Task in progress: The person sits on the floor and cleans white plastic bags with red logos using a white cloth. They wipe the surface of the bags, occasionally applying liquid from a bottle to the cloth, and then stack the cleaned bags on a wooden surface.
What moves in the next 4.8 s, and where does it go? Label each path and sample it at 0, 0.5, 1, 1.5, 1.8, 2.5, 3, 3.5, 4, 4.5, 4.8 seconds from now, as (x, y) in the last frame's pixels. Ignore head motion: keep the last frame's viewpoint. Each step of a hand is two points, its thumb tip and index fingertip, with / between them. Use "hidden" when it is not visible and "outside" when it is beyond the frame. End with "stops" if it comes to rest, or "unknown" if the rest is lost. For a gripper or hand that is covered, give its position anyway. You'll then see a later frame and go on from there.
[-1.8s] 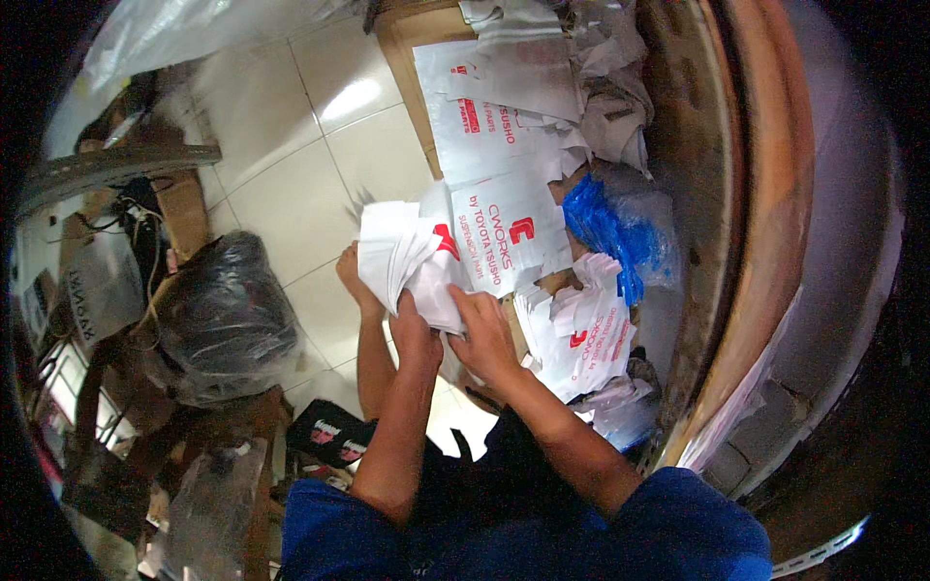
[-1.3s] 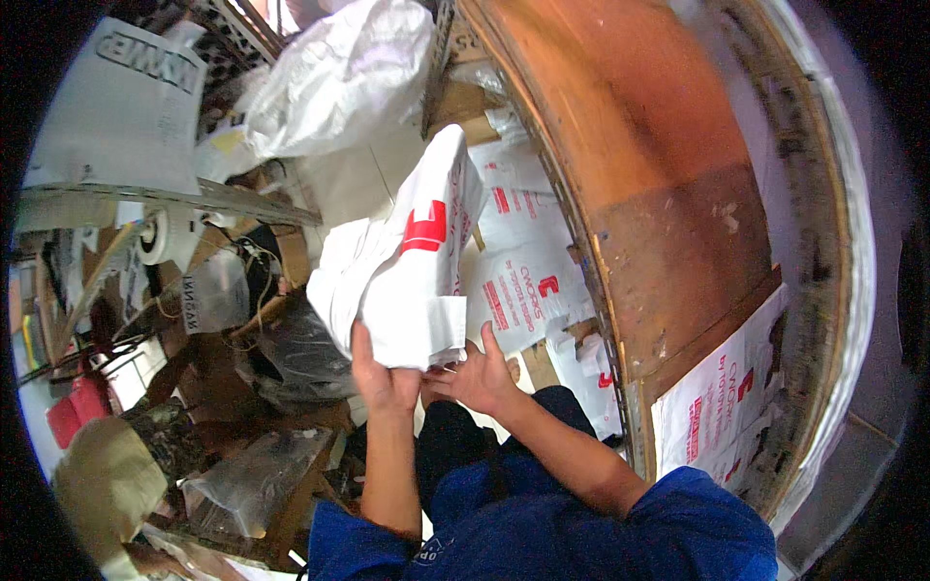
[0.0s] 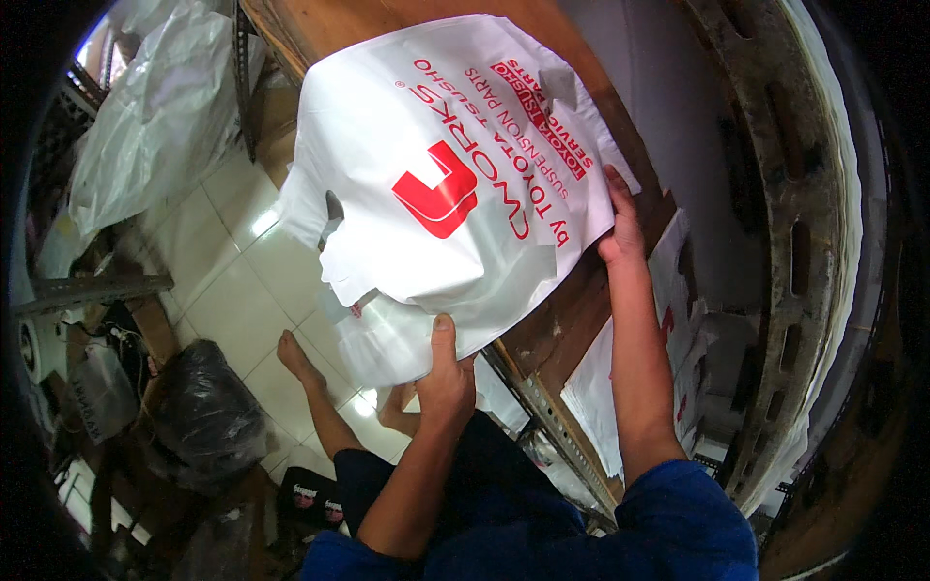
stack of white plastic bags with red logos: (450, 196) (516, 184) (525, 174) (513, 168) (519, 171) (524, 183) (528, 181) (525, 165) (549, 166) (500, 182) (508, 167)
left hand: (455, 321)/(448, 307) (573, 338)/(582, 336) (573, 281)/(581, 257) (582, 285)/(588, 260) (574, 337)/(582, 328) (519, 342)/(487, 274) (494, 347)/(478, 295) (415, 98)/(389, 51) (432, 125)/(413, 97) (424, 321)/(415, 290) (507, 315)/(490, 292)
right hand: (612, 179)/(602, 164) (659, 212)/(659, 192) (652, 195)/(653, 178) (648, 195)/(646, 178) (651, 194)/(651, 176) (655, 209)/(655, 190) (657, 211)/(658, 197) (620, 265)/(608, 262) (616, 261)/(631, 234) (636, 213)/(629, 178) (630, 167)/(627, 141)

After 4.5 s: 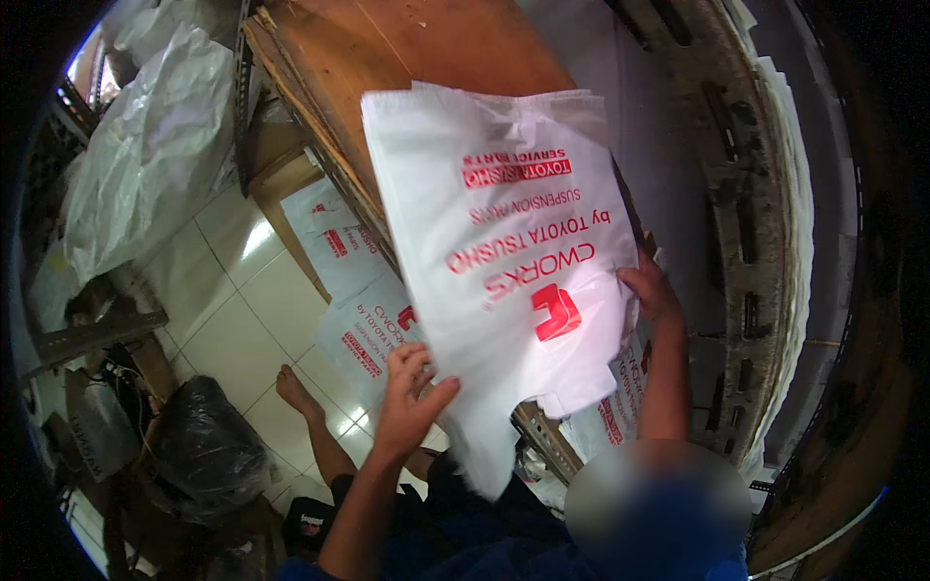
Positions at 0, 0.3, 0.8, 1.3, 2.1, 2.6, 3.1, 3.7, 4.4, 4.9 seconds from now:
stack of white plastic bags with red logos: (509, 254) (514, 238) (490, 211) (486, 193) (478, 194) (473, 192) (532, 211) (538, 230) (549, 221) (519, 227)
left hand: (451, 382)/(439, 354) (520, 376)/(502, 353) (577, 318)/(593, 320) (616, 283)/(631, 289) (392, 266)/(348, 237) (395, 243)/(374, 232) (533, 314)/(511, 288) (566, 339)/(557, 324) (566, 336)/(559, 322) (588, 364)/(565, 346)
right hand: (622, 274)/(617, 239) (619, 232)/(616, 204) (604, 155)/(594, 137) (567, 85)/(554, 58) (592, 197)/(617, 200) (578, 214)/(600, 203) (633, 200)/(644, 184) (636, 180)/(646, 154) (614, 114)/(616, 96) (498, 111)/(499, 86)

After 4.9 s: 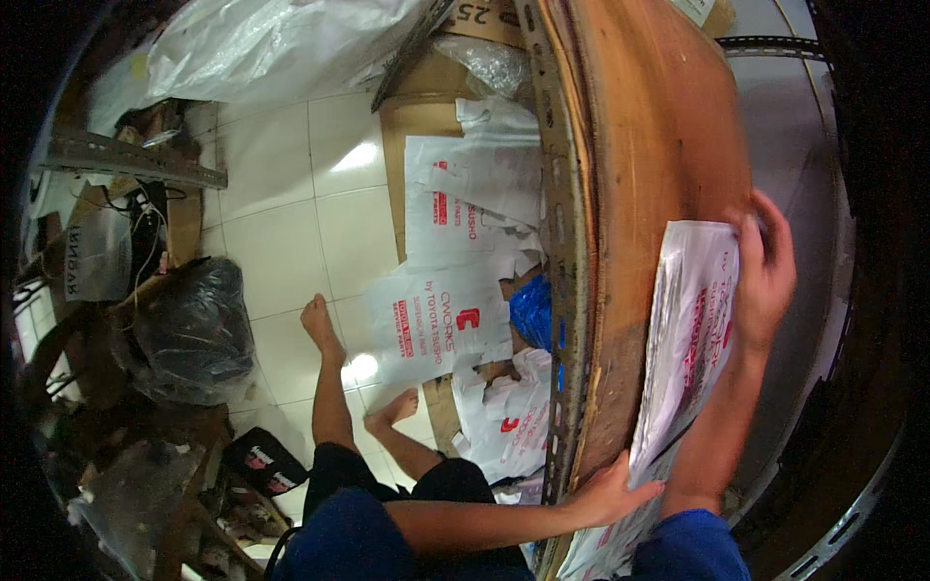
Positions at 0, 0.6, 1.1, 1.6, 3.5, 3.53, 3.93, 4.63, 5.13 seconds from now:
loose bundle of white plastic bags with red logos: (491, 167) (491, 167) (491, 167) (483, 143) (520, 156) (521, 156) (513, 160) (505, 147) (538, 167)
left hand: (653, 483)/(637, 452) (330, 269)/(331, 265) (444, 190)/(451, 172) (459, 187)/(461, 179) (453, 173)/(452, 171) (458, 177)/(457, 171) (482, 193)/(488, 174) (528, 185)/(524, 185) (486, 200)/(488, 182)
right hand: (746, 221)/(753, 195) (445, 237)/(456, 215) (462, 192)/(463, 174) (465, 198)/(474, 170) (562, 188)/(574, 179) (561, 189)/(573, 180) (545, 194)/(554, 180) (517, 194)/(530, 187) (592, 187)/(606, 193)

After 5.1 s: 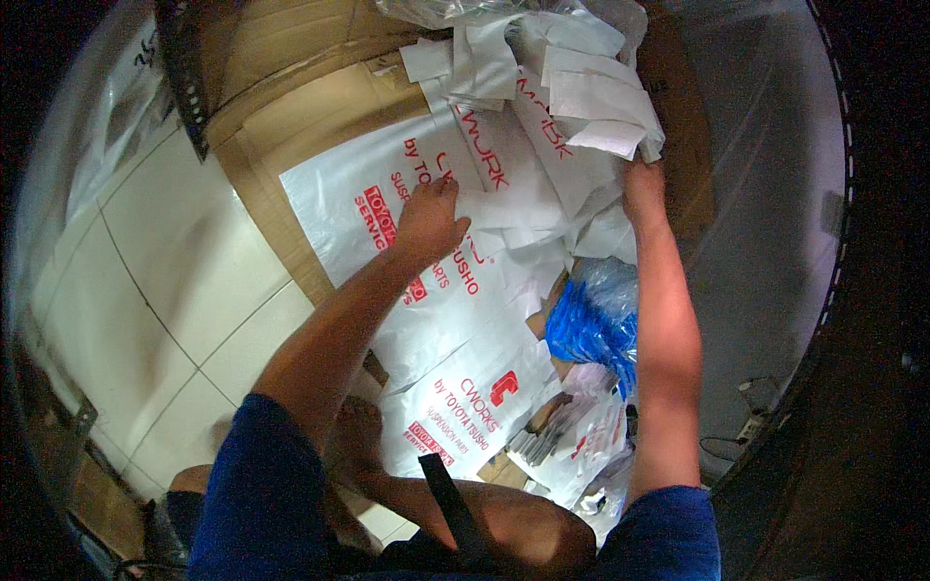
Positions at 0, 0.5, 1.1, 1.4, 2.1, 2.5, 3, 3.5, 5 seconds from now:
loose bundle of white plastic bags with red logos: (530, 131) (546, 137) (566, 145) (538, 160) (360, 269) (353, 286) (366, 307) (372, 321) (340, 327)
left hand: (462, 219)/(451, 185) (477, 208)/(474, 196) (646, 257)/(641, 240) (733, 484)/(761, 430) (516, 444)/(517, 420) (461, 435)/(464, 420) (423, 436)/(423, 420) (390, 421)/(392, 400) (381, 436)/(379, 422)
right hand: (624, 144)/(636, 144) (641, 142)/(640, 134) (695, 187)/(674, 171) (681, 219)/(658, 193) (535, 380)/(516, 363) (471, 401)/(461, 390) (498, 387)/(498, 382) (500, 392)/(517, 380) (438, 284)/(468, 246)

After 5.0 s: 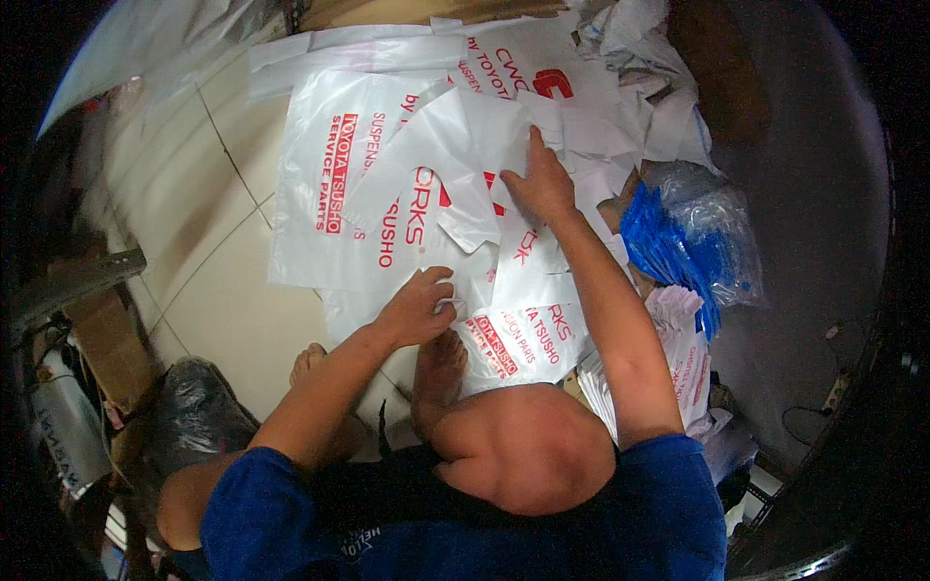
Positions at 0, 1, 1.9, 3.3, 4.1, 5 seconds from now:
single white plastic bag with red logo: (349, 51) (349, 51) (358, 42) (211, 220) (619, 58) (684, 324)
left hand: (449, 312)/(449, 298) (400, 264)/(400, 239) (309, 245)/(301, 217) (123, 255)/(133, 219) (272, 13)/(278, 13) (287, 196)/(269, 197)
right hand: (513, 167)/(539, 136) (511, 175)/(510, 166) (443, 21)/(460, 10) (271, 222)/(274, 228) (750, 146)/(746, 128) (699, 387)/(716, 380)

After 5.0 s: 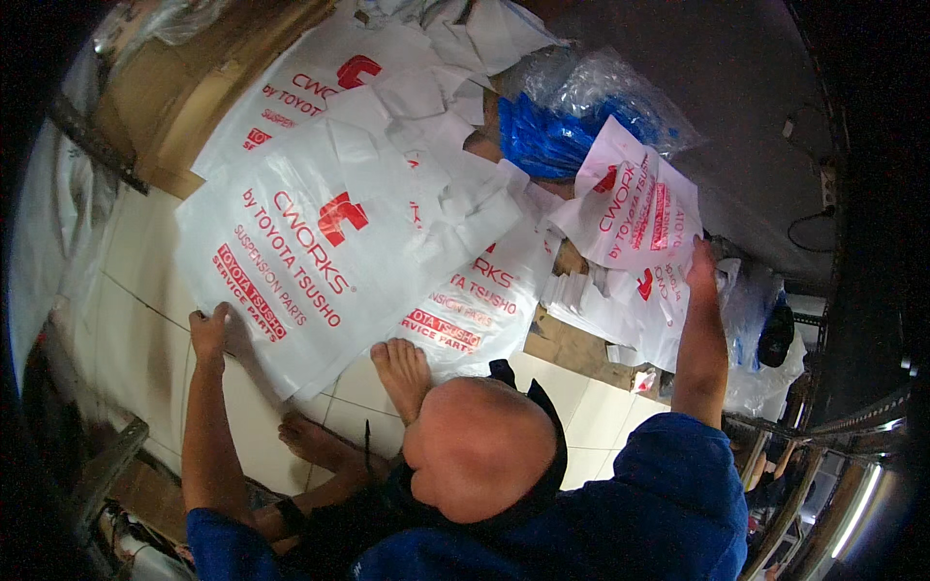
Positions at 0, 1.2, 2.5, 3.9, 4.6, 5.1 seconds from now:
loose bundle of white plastic bags with red logos: (312, 247) (312, 247) (312, 247) (330, 239) (319, 235) (319, 241)
single white plastic bag with red logo: (632, 203) (658, 131) (632, 201) (622, 202) stops
left hand: (221, 305)/(211, 313) (459, 129)/(485, 145) (215, 252)/(196, 237) (257, 325)/(249, 324) (260, 325)/(246, 320) (260, 321)/(246, 309)
right hand: (684, 254)/(698, 239) (790, 144)/(773, 127) (705, 264)/(708, 274) (433, 155)/(440, 147) (403, 172)/(411, 156) (406, 174)/(406, 152)

